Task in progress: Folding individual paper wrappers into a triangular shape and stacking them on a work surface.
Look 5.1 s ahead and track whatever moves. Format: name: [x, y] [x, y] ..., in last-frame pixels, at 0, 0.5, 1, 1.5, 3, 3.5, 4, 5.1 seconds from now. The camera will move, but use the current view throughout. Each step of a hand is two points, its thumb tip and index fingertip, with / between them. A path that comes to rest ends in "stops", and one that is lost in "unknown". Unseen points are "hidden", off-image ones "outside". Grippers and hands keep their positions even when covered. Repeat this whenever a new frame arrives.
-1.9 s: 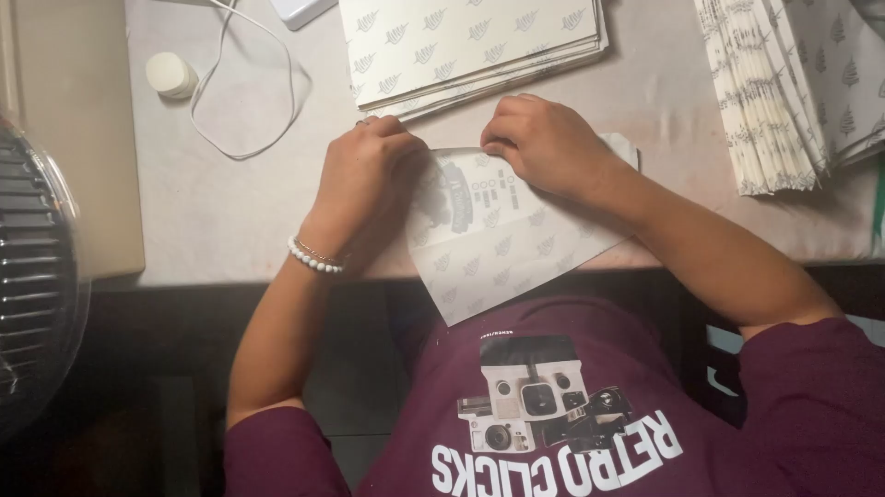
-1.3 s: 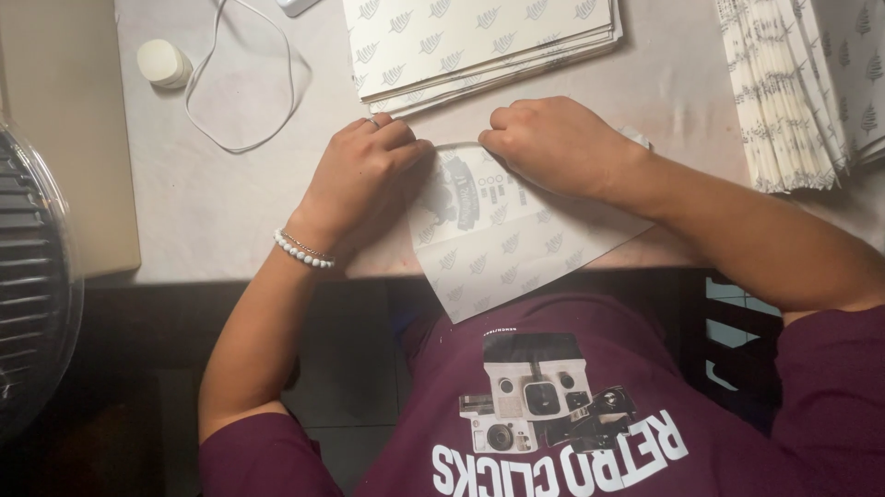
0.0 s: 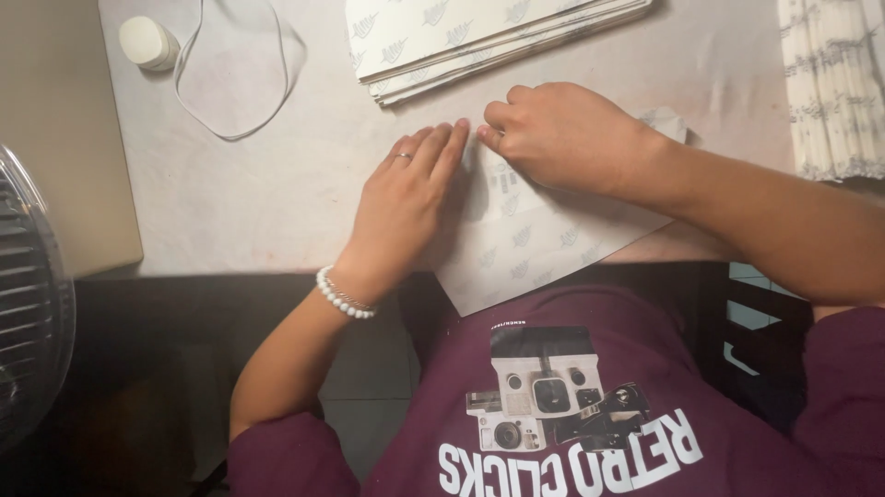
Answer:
leaf-printed paper wrapper: [526, 214] [543, 201] [541, 205] [541, 207] [551, 200] [555, 201] [558, 202] [546, 205]
left hand: [436, 172]/[462, 123] [446, 178]/[463, 126] [453, 178]/[480, 129] [450, 177]/[478, 131] [532, 164]/[544, 118] [552, 168]/[577, 118] [547, 160]/[579, 122] [566, 141]/[584, 103]
right hand: [514, 138]/[503, 141] [642, 117]/[600, 106] [642, 128]/[558, 121] [630, 134]/[549, 125] [660, 132]/[618, 120] [665, 130]/[618, 123] [658, 127]/[649, 113] [739, 133]/[691, 109]

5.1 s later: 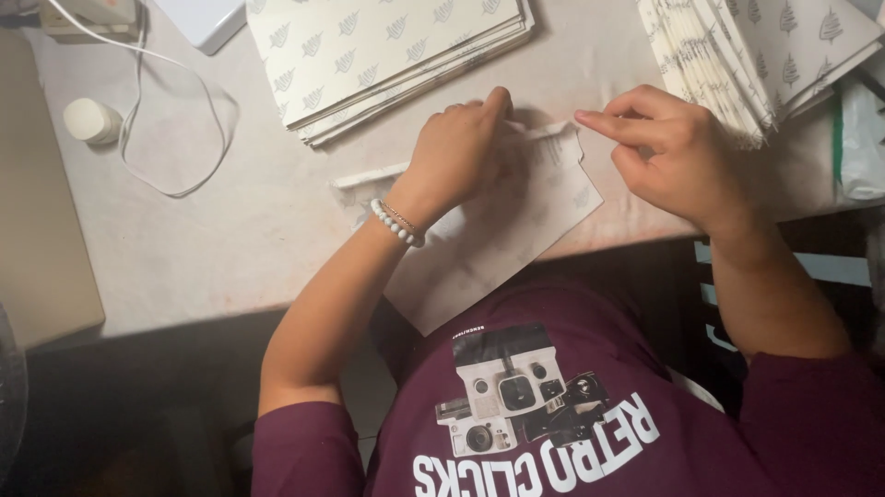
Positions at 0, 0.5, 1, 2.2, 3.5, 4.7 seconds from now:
leaf-printed paper wrapper: [477, 218] [504, 119] [490, 127] [517, 171] [543, 175] [543, 173]
left hand: [489, 159]/[497, 123] [420, 138]/[426, 115] [404, 161]/[417, 157] [391, 176]/[393, 161] [433, 242]/[433, 242] [429, 245]/[425, 246]
right hand: [626, 133]/[578, 118] [598, 174]/outside [532, 149]/[565, 105] [499, 125]/[415, 128] [489, 287]/[480, 270] [542, 214]/[534, 214]

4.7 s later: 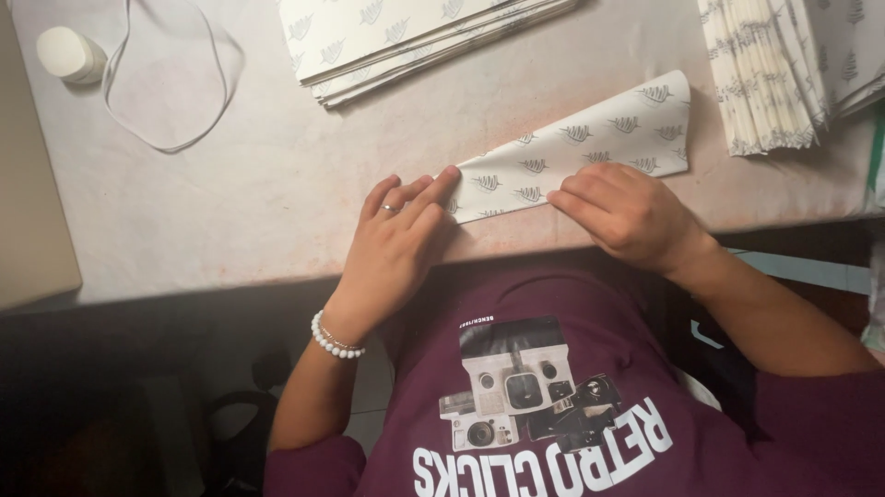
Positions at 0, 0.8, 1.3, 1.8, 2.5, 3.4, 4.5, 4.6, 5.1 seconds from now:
leaf-printed paper wrapper: [574, 155] [573, 144] [564, 158] [570, 152] [563, 154] [561, 149] [570, 136] [547, 152] [553, 171]
left hand: [445, 224]/[440, 225] [452, 234]/[473, 203] [415, 240]/[469, 206] [444, 244]/[491, 211] [440, 232]/[472, 231] [430, 239]/[498, 200] [494, 229]/[502, 216] [498, 233]/[503, 214] [487, 229]/[495, 186]
right hand: [569, 199]/[558, 198] [483, 221]/[464, 161] [608, 113]/[620, 93] [567, 199]/[557, 195] [643, 177]/[618, 185] [625, 106]/[634, 76] [515, 185]/[503, 131] [536, 157]/[519, 133] [557, 131]/[558, 93]

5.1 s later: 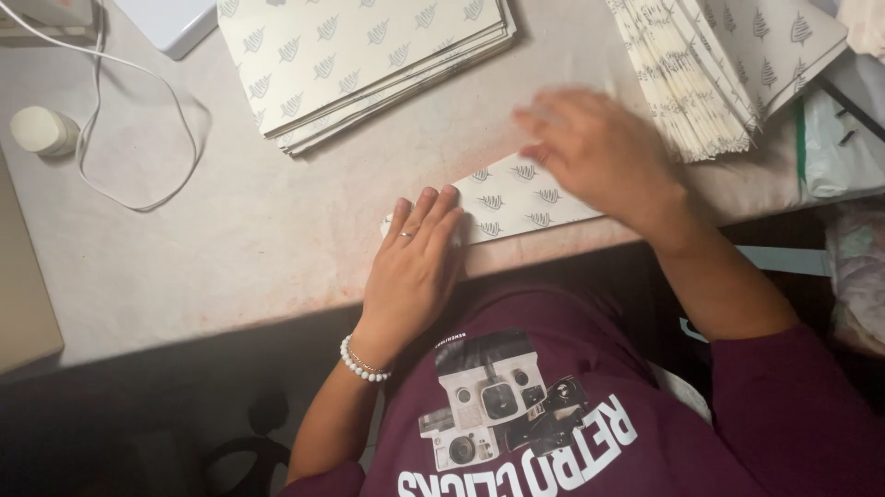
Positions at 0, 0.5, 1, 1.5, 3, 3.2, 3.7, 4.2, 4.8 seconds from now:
leaf-printed paper wrapper: [514, 191] [533, 161] outside stops
leaf-printed paper wrapper: [359, 48] [359, 48] [359, 48] [359, 48] outside outside outside [423, 47] [421, 177]
left hand: [458, 251]/[461, 209] [470, 292]/[462, 210] [381, 242]/[346, 180] [268, 77]/[248, 47] [317, 41]/[325, 58] [322, 50]/[313, 104] [358, 65]/[274, 21] [331, 106]/[341, 120] [329, 186]/[340, 175]
right hand: [513, 153]/[510, 119] [582, 111]/[567, 120] outside [403, 65]/[380, 63] [397, 4]/outside [392, 34]/[393, 9] [388, 38]/outside [556, 73]/[523, 98] [520, 210]/[574, 103]

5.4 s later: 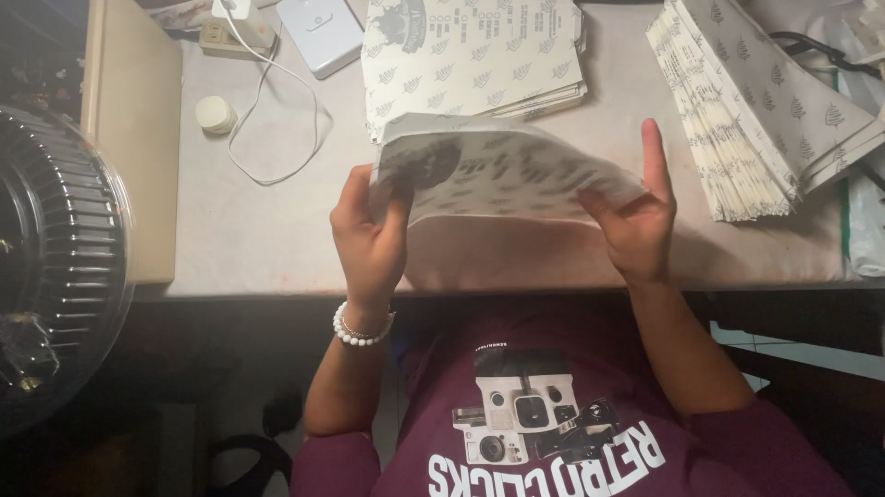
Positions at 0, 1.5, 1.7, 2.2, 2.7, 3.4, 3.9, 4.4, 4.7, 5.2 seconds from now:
leaf-printed paper wrapper: [505, 168] [500, 165] [501, 178] [500, 177] [502, 169] [493, 171] [481, 170] [507, 242] stops
left hand: [399, 191]/[405, 176] [371, 191]/[399, 182] [368, 190]/[393, 179] [369, 190]/[397, 182] [373, 186]/[398, 182] [375, 186]/[395, 180] [369, 190]/[396, 183] [400, 232]/[405, 216] [422, 176]/[429, 159] [418, 185]/[428, 178]
right hand: [569, 197]/[651, 123] [584, 193]/[644, 132] [586, 195]/[644, 135] [576, 191]/[641, 128] [572, 190]/[637, 127] [587, 169]/[627, 116] [500, 141]/[502, 134] [508, 170]/[515, 169] [492, 171]/[498, 170] [491, 170]/[500, 169]

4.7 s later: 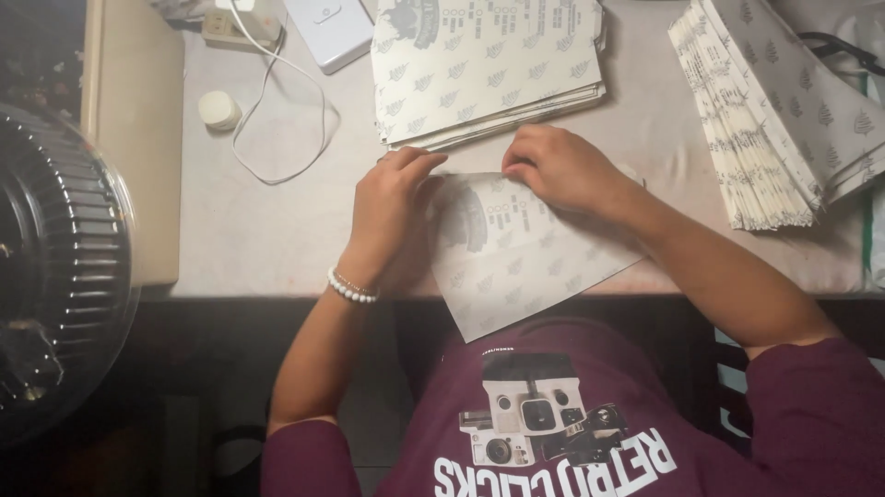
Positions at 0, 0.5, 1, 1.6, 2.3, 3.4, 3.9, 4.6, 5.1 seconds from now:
left hand: [434, 176]/[442, 158] [429, 183]/[439, 176] [437, 187]/[438, 190] [433, 187]/[427, 194] [460, 210]/[476, 174] [462, 211]/[485, 176] [470, 212]/[490, 176] [478, 207]/[516, 168] [498, 200]/[519, 170]
right hand: [507, 171]/[512, 170] [505, 169]/[513, 168] [515, 179]/[513, 182] [509, 179]/[481, 181] [568, 177]/[551, 171] [598, 180]/[512, 172] [588, 182]/[515, 173] [623, 178]/[595, 177] [627, 171]/[625, 180]

